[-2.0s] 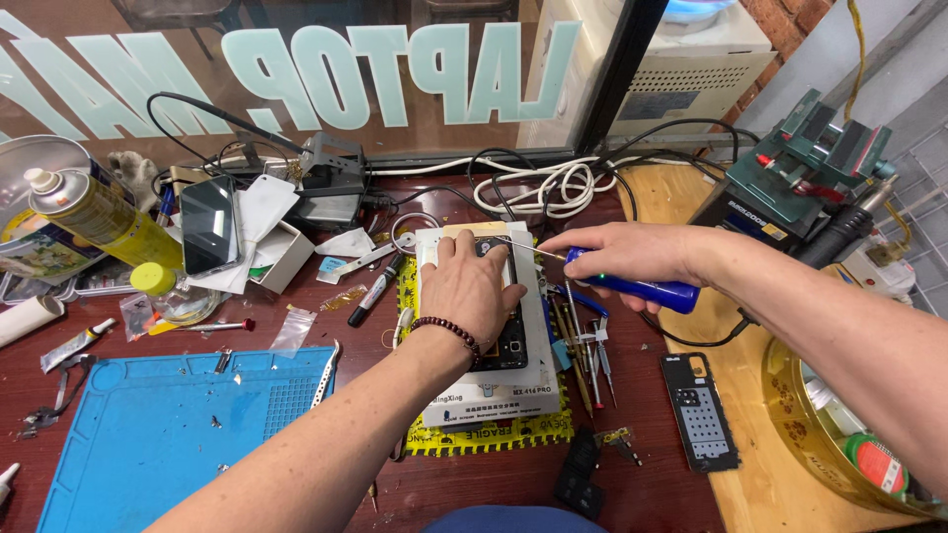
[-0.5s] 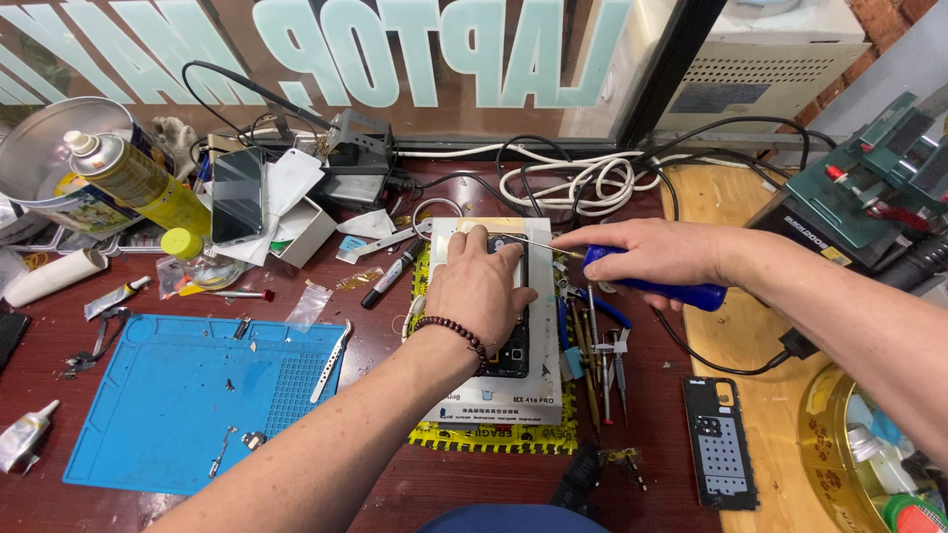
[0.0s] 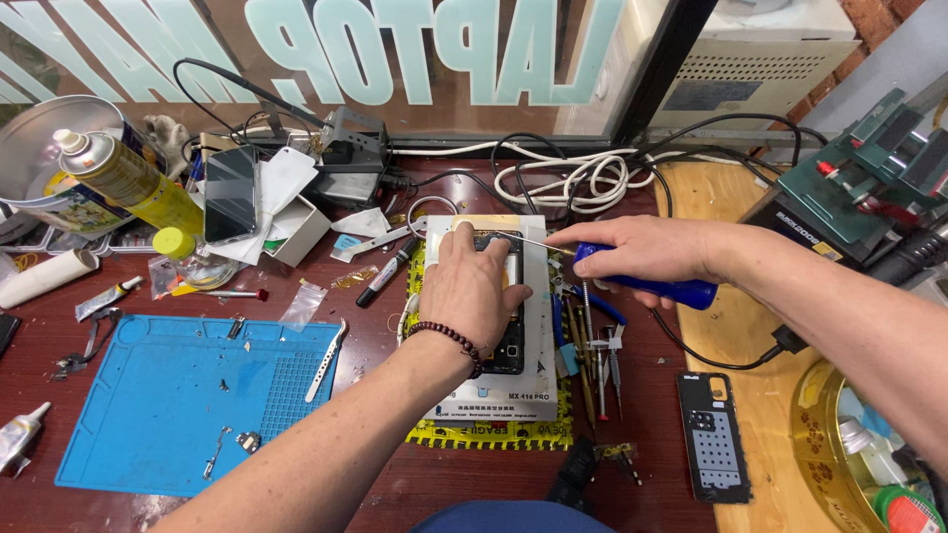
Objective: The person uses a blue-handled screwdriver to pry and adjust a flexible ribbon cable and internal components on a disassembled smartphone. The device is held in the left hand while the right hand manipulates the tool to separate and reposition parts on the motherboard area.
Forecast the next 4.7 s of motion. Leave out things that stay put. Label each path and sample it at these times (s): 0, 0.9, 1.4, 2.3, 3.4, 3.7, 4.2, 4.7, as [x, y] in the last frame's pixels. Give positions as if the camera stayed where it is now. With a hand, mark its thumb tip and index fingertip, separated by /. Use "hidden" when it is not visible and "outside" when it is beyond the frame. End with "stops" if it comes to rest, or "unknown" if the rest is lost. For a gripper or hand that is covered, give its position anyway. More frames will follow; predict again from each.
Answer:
blue-handled screwdriver: [631, 275] [614, 274] [612, 267] [612, 262] [602, 265] [601, 267] [594, 268] [606, 271]
right hand: [574, 275]/[544, 242] [559, 274]/[532, 240] [558, 271]/[531, 236] [556, 267]/[527, 238] [547, 270]/[524, 236] [546, 270]/[523, 237] [541, 271]/[520, 240] [549, 273]/[527, 238]

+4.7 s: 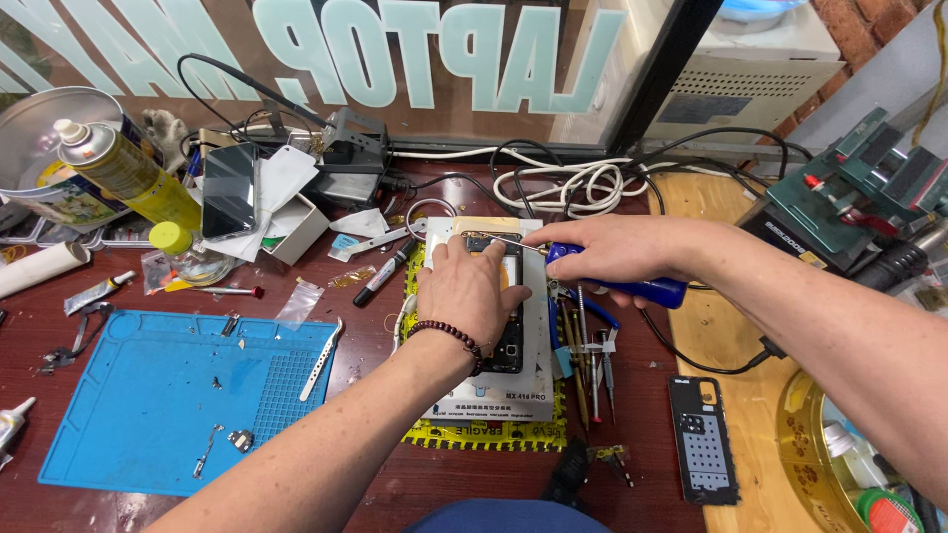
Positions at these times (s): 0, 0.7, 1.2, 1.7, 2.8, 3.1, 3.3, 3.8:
blue-handled screwdriver: [601, 275] [596, 271] [607, 271] [626, 271] [639, 302] [571, 329] [491, 339] [569, 330]
left hand: [525, 296]/[498, 249] [524, 296]/[498, 250] [526, 298]/[499, 253] [524, 297]/[498, 248] [513, 268]/[486, 227] [459, 225]/[470, 229] [409, 233]/[412, 231] [350, 234]/[363, 243]
right hand: [547, 276]/[524, 242] [544, 274]/[519, 242] [558, 274]/[533, 239] [570, 275]/[542, 241] [593, 280]/[564, 246] [528, 296]/[504, 262] [443, 318]/[435, 276] [521, 297]/[533, 266]

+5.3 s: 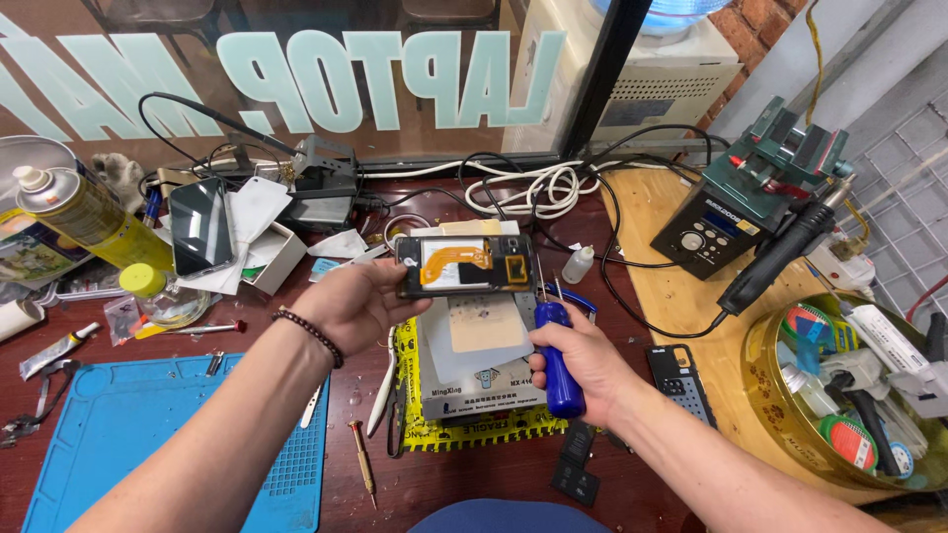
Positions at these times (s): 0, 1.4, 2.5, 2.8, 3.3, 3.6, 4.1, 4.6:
blue-handled screwdriver: [557, 352] [582, 289] [598, 259] [602, 266] [593, 282] [589, 289] [581, 292] [568, 304]
disassembled black smartphone with orange ribbon cable: [465, 265] [469, 275] [483, 284] [492, 287] [488, 290] stops
left hand: [401, 268]/[412, 262] [445, 271]/[445, 275] [457, 276]/[454, 279] [458, 274]/[455, 278] [456, 267]/[452, 274] stops
right hand: [534, 334]/[537, 300] [518, 293]/[494, 266] [548, 276]/[505, 261] [548, 281]/[507, 262] [538, 290]/[499, 263] [535, 295]/[496, 268] [528, 298]/[489, 268] [518, 304]/[481, 273]

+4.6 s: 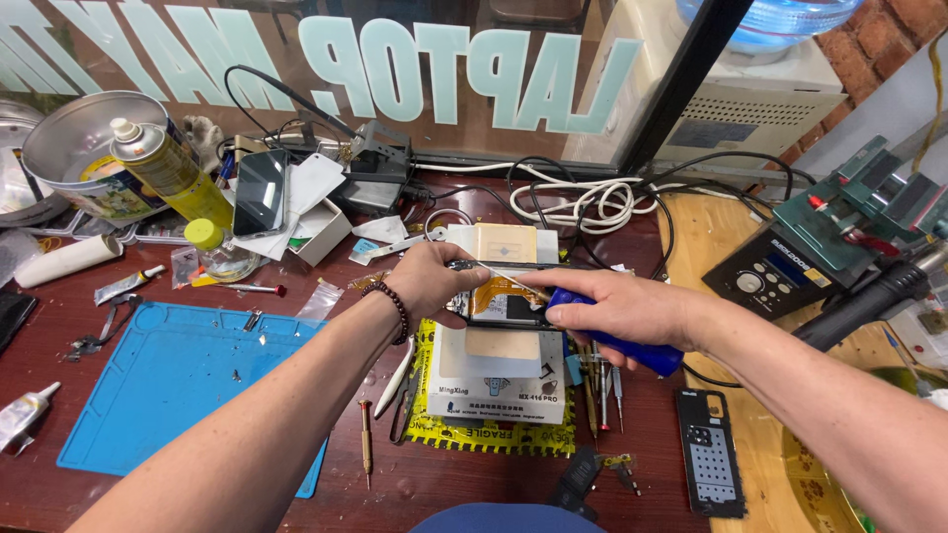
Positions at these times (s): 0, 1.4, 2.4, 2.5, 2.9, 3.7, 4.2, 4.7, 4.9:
blue-handled screwdriver: [598, 327] [543, 381] stops
disassembled black smartphone with orange ribbon cable: [510, 298] [540, 297] stops
left hand: [488, 277]/[479, 278] [496, 278]/[503, 277] [488, 280]/[500, 273] [486, 280]/[495, 275] [481, 286]/[485, 271] stops
right hand: [545, 318]/[513, 281] [502, 349]/[509, 294] [498, 342]/[503, 295] [499, 346]/[504, 294] [491, 345]/[496, 300] [490, 347]/[492, 299] [490, 344]/[490, 299] [499, 347]/[493, 299] [498, 347]/[494, 302]

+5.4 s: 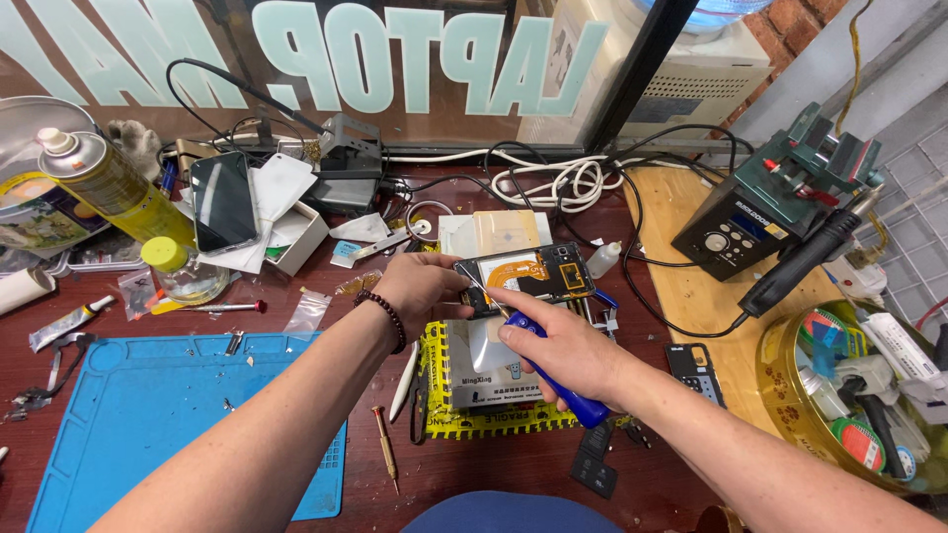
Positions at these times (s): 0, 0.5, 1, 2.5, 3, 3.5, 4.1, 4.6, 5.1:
blue-handled screwdriver: [545, 358] [549, 351] [547, 353] [541, 364] [543, 358] [571, 346] [568, 350] [562, 338] [456, 336]
left hand: [465, 279]/[470, 270] [463, 281]/[462, 268] [464, 281]/[463, 268] [469, 279]/[467, 264] [468, 278]/[464, 266] [478, 278]/[470, 267] [483, 277]/[470, 265] [458, 251]/[451, 248] [395, 228]/[396, 220]
right hand: [503, 336]/[488, 292] [510, 335]/[490, 290] [509, 337]/[487, 291] [501, 340]/[492, 298] [504, 329]/[495, 287] [520, 314]/[516, 280] [516, 321]/[509, 283] [520, 303]/[502, 268] [422, 295]/[416, 270]

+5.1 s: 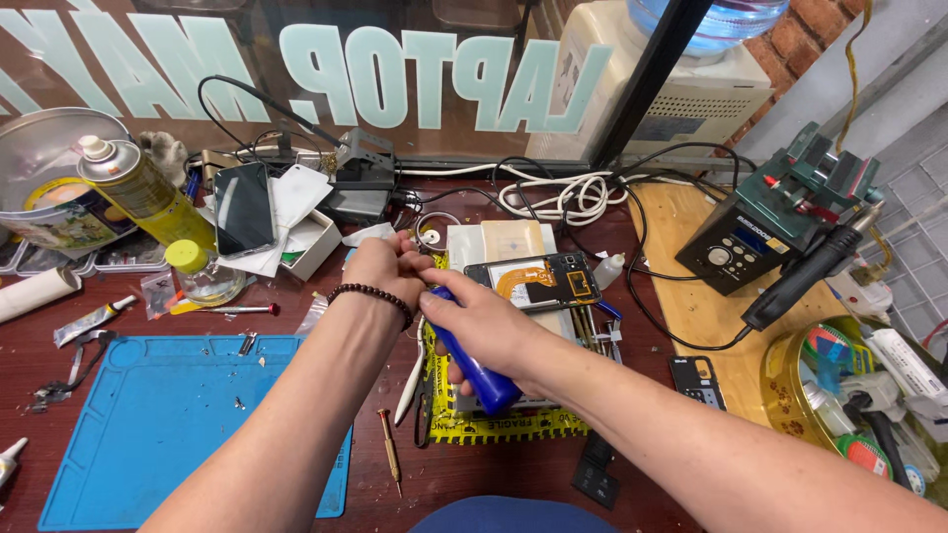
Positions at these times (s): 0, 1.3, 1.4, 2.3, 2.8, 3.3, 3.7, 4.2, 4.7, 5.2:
blue-handled screwdriver: [461, 342] [429, 372] [426, 373] [587, 320] [636, 311] [633, 307] [637, 307] [635, 308] [616, 320] [608, 323]
left hand: [404, 238]/[405, 230] [374, 296]/[383, 289] [373, 295]/[379, 289] [352, 301]/[359, 314] [489, 290]/[461, 291] [492, 291]/[473, 305] [494, 283]/[481, 283] [500, 270]/[481, 280] stops
right hand: [429, 300]/[424, 277] [391, 338]/[391, 320] [388, 341]/[386, 323] [532, 311]/[519, 275] [581, 306]/[557, 274] [576, 308]/[553, 274] [579, 307]/[552, 273] [578, 309]/[546, 268] [564, 318]/[532, 271] [558, 321]/[525, 273]

